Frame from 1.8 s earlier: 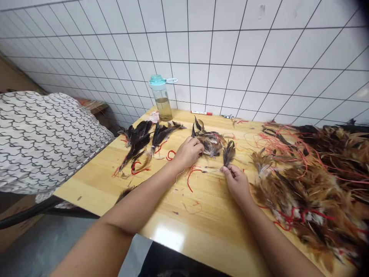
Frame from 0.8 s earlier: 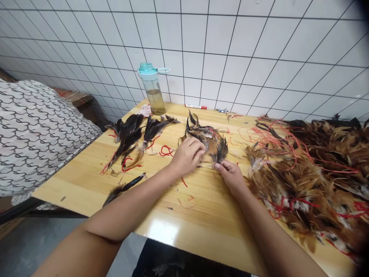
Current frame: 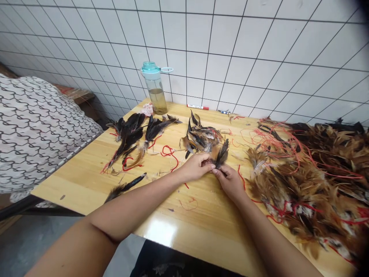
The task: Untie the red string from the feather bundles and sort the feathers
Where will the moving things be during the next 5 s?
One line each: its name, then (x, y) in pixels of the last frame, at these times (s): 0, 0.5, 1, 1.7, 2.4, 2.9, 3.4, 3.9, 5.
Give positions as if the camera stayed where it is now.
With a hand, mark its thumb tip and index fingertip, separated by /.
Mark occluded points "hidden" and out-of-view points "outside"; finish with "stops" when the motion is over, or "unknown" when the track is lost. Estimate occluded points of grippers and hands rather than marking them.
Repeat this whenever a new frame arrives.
left hand: (214, 166)/(212, 167) (186, 148)/(192, 148) (201, 158)/(201, 160) (198, 148)/(202, 145) (198, 148)/(199, 148) (211, 162)/(211, 161) (200, 148)/(205, 143) (194, 144)/(195, 143) (191, 160)/(196, 156)
right hand: (214, 169)/(211, 174) (218, 166)/(218, 172) (217, 166)/(218, 174) (216, 167)/(217, 173) (219, 164)/(220, 172) (215, 167)/(217, 173) (218, 165)/(219, 171) (220, 163)/(219, 167) (219, 165)/(219, 171)

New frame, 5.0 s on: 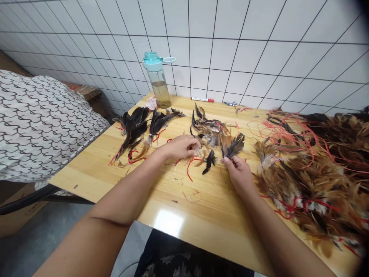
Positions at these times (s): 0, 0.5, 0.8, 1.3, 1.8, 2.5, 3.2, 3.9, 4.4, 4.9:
short black feather: (209, 162) (209, 162) (209, 162) (209, 162) (209, 162) (214, 142) (208, 151) (213, 158) (205, 150) (210, 148)
left hand: (195, 153)/(200, 150) (200, 150)/(202, 151) (207, 151)/(209, 152) (215, 154)/(216, 157) (205, 146)/(211, 146) (210, 149)/(210, 147) (219, 159)/(217, 156) (225, 162)/(219, 155) (221, 153)/(216, 156) (215, 154)/(219, 147)
right hand: (224, 159)/(224, 164) (223, 159)/(226, 168) (221, 160)/(225, 168) (217, 163)/(217, 168) (226, 156)/(223, 159) (225, 157)/(224, 161) (218, 161)/(221, 167) (221, 160)/(225, 167) (220, 160)/(223, 166) (217, 162)/(219, 166)

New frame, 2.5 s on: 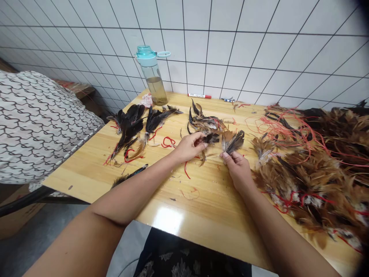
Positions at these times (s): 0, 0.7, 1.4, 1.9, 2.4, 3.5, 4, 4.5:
small bunch of brown and black feathers: (232, 143) (224, 145) (227, 144) (224, 144) (225, 146) (228, 143) (228, 143) (224, 144)
short black feather: (210, 138) (205, 148) (209, 155) (202, 147) (207, 145) hidden hidden hidden
left hand: (207, 146)/(207, 144) (216, 156)/(215, 153) (222, 158)/(216, 152) (218, 150)/(213, 153) (212, 151)/(216, 144) (207, 145)/(208, 140) (216, 150)/(211, 145) (214, 154)/(212, 150)
right hand: (223, 154)/(221, 158) (216, 158)/(219, 164) (218, 157)/(223, 163) (217, 157)/(220, 163) (214, 159)/(216, 163) (221, 154)/(224, 162) (220, 155)/(219, 158) (215, 157)/(217, 162)

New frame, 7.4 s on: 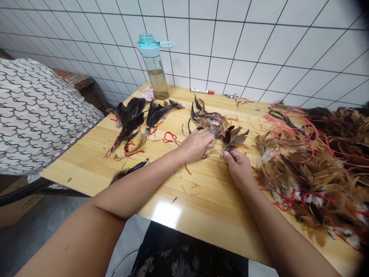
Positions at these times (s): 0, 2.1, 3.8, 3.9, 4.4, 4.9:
small bunch of brown and black feathers: (233, 138) (234, 139) (225, 144) (224, 142) (223, 142) (229, 139)
left hand: (210, 144)/(211, 146) (219, 148)/(215, 146) (225, 157)/(217, 155) (224, 156)/(215, 154) (223, 156)/(216, 153) (207, 146)/(210, 144)
right hand: (224, 152)/(222, 157) (224, 151)/(223, 155) (217, 158)/(213, 158) (217, 157)/(212, 158) (215, 157)/(215, 160) (221, 154)/(220, 159)

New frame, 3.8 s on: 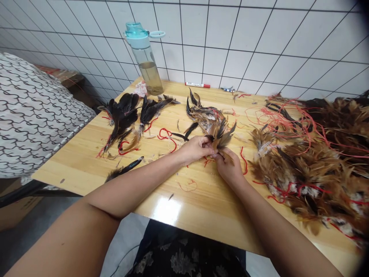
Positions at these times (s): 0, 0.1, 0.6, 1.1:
left hand: (221, 152)/(213, 150) (220, 151)/(211, 149) (219, 151)/(212, 148) (203, 141)/(206, 139)

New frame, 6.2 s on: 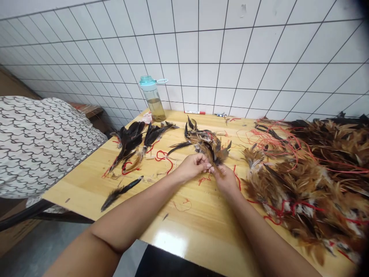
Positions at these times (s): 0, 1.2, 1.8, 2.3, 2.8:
small bunch of brown and black feathers: (217, 153) (215, 153) (214, 151) (217, 151) (236, 145)
left hand: (214, 165)/(207, 166) (212, 165)/(206, 168) (214, 163)/(208, 168) (211, 163)/(211, 163) (203, 138)/(206, 138)
right hand: (210, 167)/(209, 172) (211, 169)/(208, 172) (212, 167)/(209, 171) (215, 164)/(212, 168) (229, 155)/(229, 160)

